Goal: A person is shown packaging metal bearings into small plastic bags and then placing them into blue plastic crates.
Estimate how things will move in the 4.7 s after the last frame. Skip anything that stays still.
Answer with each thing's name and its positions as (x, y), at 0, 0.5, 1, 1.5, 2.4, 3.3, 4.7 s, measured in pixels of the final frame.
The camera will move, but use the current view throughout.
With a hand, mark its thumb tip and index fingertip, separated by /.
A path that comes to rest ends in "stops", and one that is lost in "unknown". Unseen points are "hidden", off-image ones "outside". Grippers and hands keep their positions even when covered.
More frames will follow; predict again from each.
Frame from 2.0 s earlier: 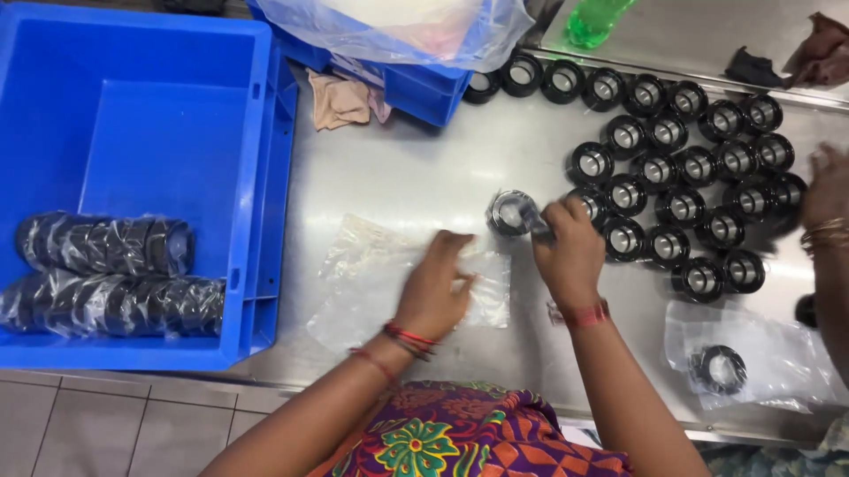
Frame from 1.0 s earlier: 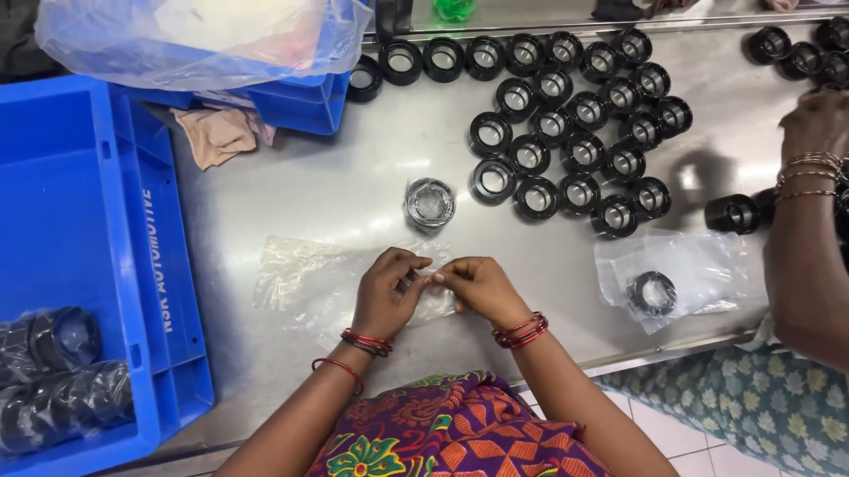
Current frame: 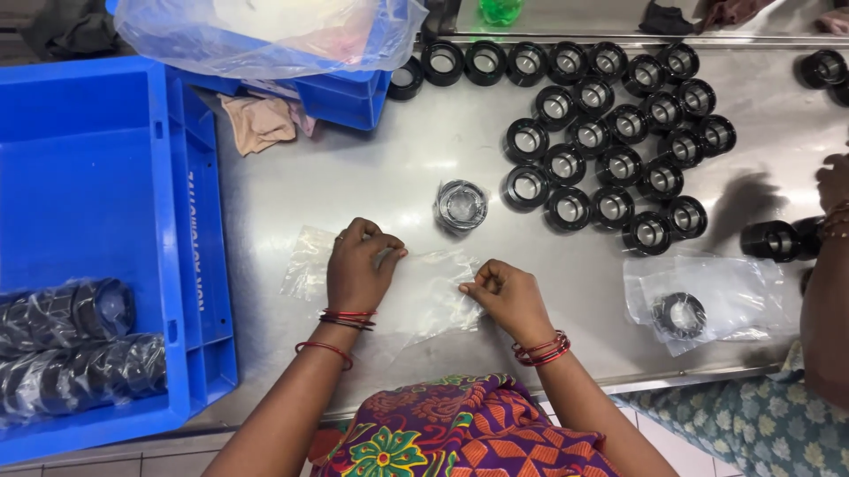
bunch of small clear plastic bags: (422, 291) (440, 312) (433, 318) (441, 302) (435, 330) (384, 252) (402, 294)
left hand: (402, 254)/(396, 245) (453, 270)/(449, 254) (452, 277)/(443, 277) (433, 291)/(428, 255) (432, 235)/(441, 262) (379, 184)/(356, 212) (465, 315)/(458, 301)
right hand: (463, 288)/(479, 289) (461, 277)/(458, 280) (455, 292)/(469, 298) (461, 303)/(494, 288) (441, 258)/(437, 269) (480, 262)/(481, 265) (506, 288)/(506, 261)

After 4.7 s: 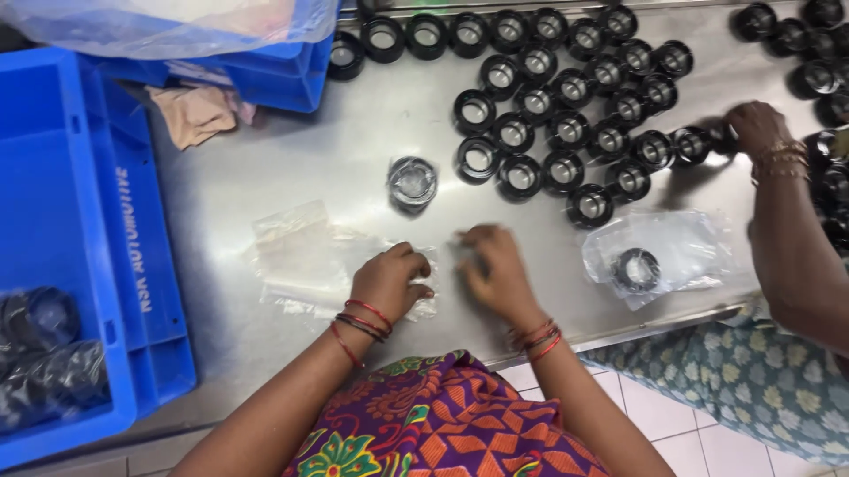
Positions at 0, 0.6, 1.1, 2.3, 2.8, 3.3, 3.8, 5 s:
black metal bearing: (519, 176) (487, 245) (390, 261) (420, 177) stops
black metal bearing: (478, 159) (478, 159) (478, 159) (475, 160) (480, 248) (405, 259) (450, 262) (472, 192)
black metal bearing: (562, 171) (562, 171) (562, 171) (562, 171) (562, 171) (562, 171) (562, 171) (447, 278)
bunch of small clear plastic bags: (358, 272) (338, 258) stops
left hand: (430, 290)/(423, 277) (422, 275)/(421, 271) (407, 255)/(406, 254) (434, 289)/(431, 282) (426, 275)/(426, 268) (437, 259)/(432, 256) (436, 280)/(434, 269) (434, 275)/(439, 266)
right hand: (469, 260)/(465, 232) (478, 266)/(487, 223) (439, 282)/(435, 239) (471, 182)/(456, 138) (480, 269)/(476, 221) (439, 308)/(422, 237) (463, 260)/(446, 253) (452, 271)/(465, 244)

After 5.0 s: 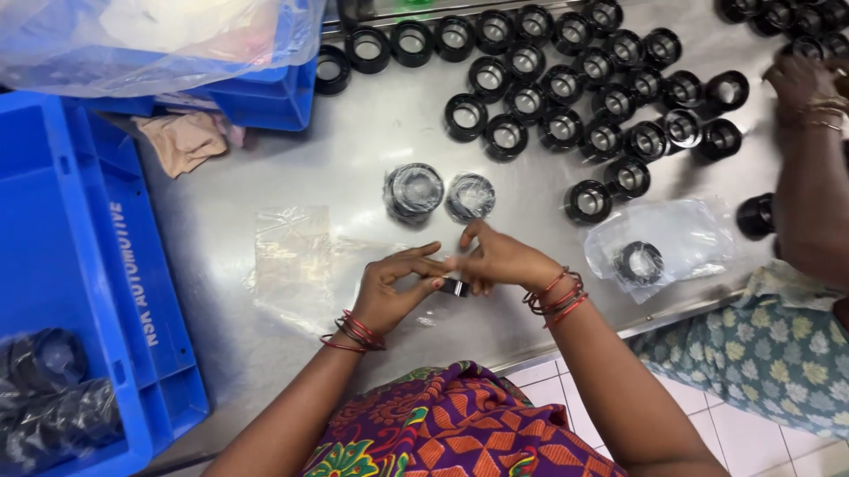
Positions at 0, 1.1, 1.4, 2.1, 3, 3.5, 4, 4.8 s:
black metal bearing: (454, 285) (461, 261) (477, 195) (477, 191) (477, 191) (477, 191) hidden hidden
black metal bearing: (588, 201) (588, 201) (588, 201) (539, 242) (425, 256) (444, 254) (476, 189) (475, 191)
black metal bearing: (504, 136) (504, 136) (504, 136) (504, 136) (504, 136) (504, 136) (504, 136) (510, 226)
left hand: (441, 283)/(444, 274) (443, 280)/(442, 272) (416, 273)/(416, 259) (435, 278)/(437, 276) (418, 259)/(417, 256) (428, 285)/(425, 275) (417, 270)/(419, 256) (426, 276)/(427, 274)
right hand: (458, 277)/(467, 248) (478, 248)/(449, 248) (485, 215)/(489, 197) (532, 273)/(536, 225) (434, 297)/(430, 246) (446, 261)/(441, 251) (496, 202)/(490, 183) (504, 255)/(508, 206)

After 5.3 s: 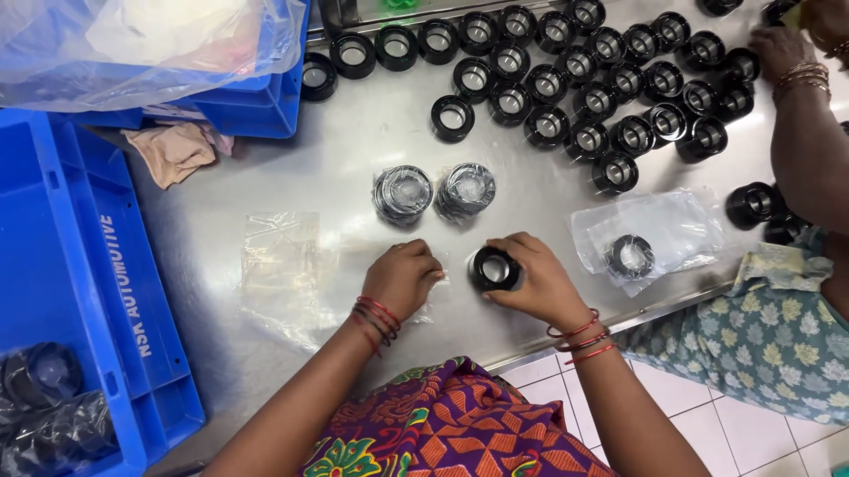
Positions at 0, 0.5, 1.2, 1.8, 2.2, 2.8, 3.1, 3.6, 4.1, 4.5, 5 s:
black metal bearing: (495, 268) (450, 279) (442, 274) (445, 291) (473, 249) stops
black metal bearing: (452, 118) (452, 118) (452, 118) (452, 118) (452, 118) (450, 121) (482, 242) (408, 281) (377, 274) (362, 263) (408, 273)
left hand: (439, 275)/(436, 274) (435, 280)/(438, 270) (445, 263)/(443, 257) (441, 307)/(440, 300) (370, 254)/(369, 250) (392, 287)/(389, 281) (398, 288)/(394, 283) (387, 290)/(388, 281) (373, 286)/(370, 280) (354, 260)/(351, 260) (393, 292)/(389, 284)
right hand: (489, 297)/(491, 243) (458, 291)/(465, 258) (461, 290)/(461, 242) (461, 284)/(450, 282) (494, 263)/(487, 240) (467, 150)/(438, 104) (496, 262)/(473, 197) (422, 292)/(428, 265) (388, 286)/(380, 263) (397, 309)/(409, 244) (406, 274)/(407, 253)

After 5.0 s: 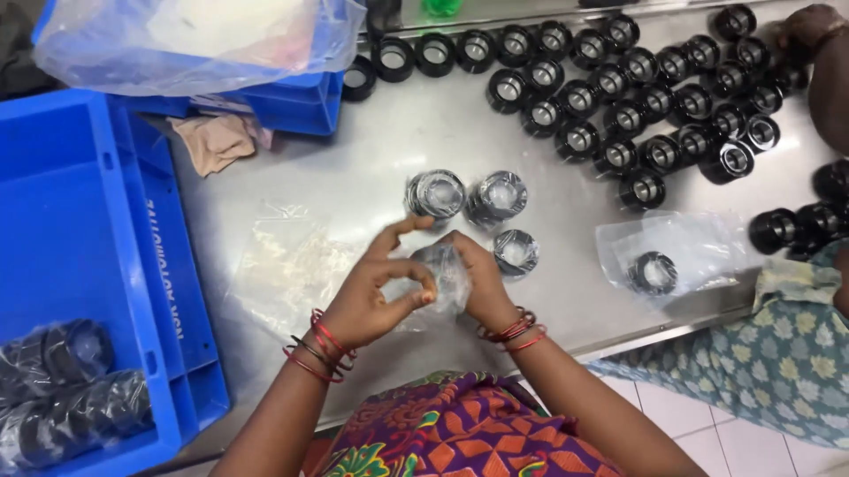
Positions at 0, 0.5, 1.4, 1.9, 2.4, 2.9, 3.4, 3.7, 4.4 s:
black metal bearing: (442, 272) (514, 253) (517, 251) (517, 251) (517, 251) (517, 251) (517, 251) hidden hidden
black metal bearing: (577, 140) (577, 140) (563, 179) (458, 306) (424, 296) (422, 274) (469, 293) (517, 255) (498, 259)
left hand: (429, 288)/(425, 280) (454, 288)/(454, 267) (432, 289)/(432, 286) (426, 294)/(427, 288) (412, 290)/(409, 288) (423, 282)/(421, 283) (450, 310)/(452, 301) (472, 291)/(483, 273) (457, 196)/(452, 169)
right hand: (433, 273)/(436, 253) (510, 270)/(512, 253) (553, 202)/(578, 160) (469, 324)/(462, 290) (441, 312)/(441, 287) (438, 328)/(441, 245) (486, 298)/(466, 280) (515, 265)/(522, 260) (488, 274)/(512, 226)

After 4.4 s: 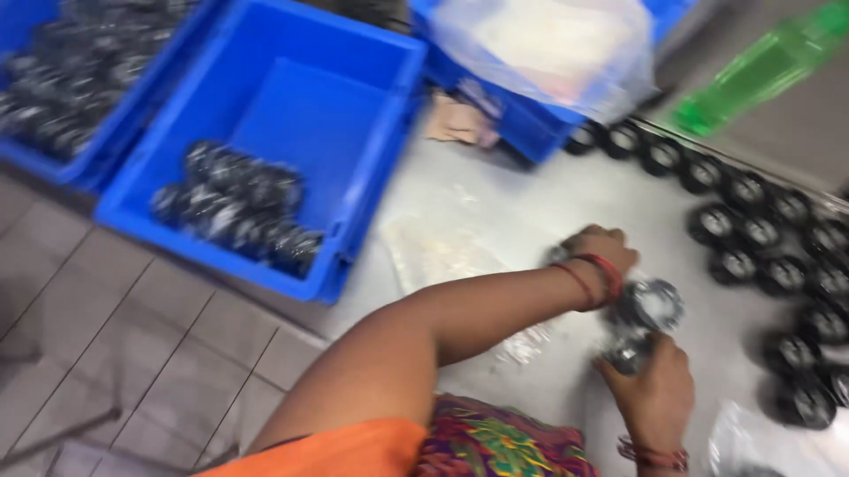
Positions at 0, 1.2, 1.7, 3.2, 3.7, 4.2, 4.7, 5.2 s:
black metal bearing: (570, 252) (570, 252) (570, 252) hidden (561, 243) (324, 157) (306, 189) (307, 188)
black metal bearing: (629, 352) (571, 320) (240, 164) (413, 115) hidden hidden hidden hidden
left hand: (612, 279)/(621, 254) (358, 176)/(382, 160) (277, 210)/(316, 195) (306, 223)/(339, 192) (303, 224)/(342, 193) (306, 230)/(344, 202) (301, 228)/(354, 212) (296, 151)/(304, 154)
right hand: (596, 362)/(648, 338) (546, 331)/(576, 287) (267, 199)/(271, 151) (419, 169)/(452, 120) (543, 260)/(574, 224) (323, 180)/(314, 125) (312, 216)/(307, 179) (321, 150)/(329, 129)

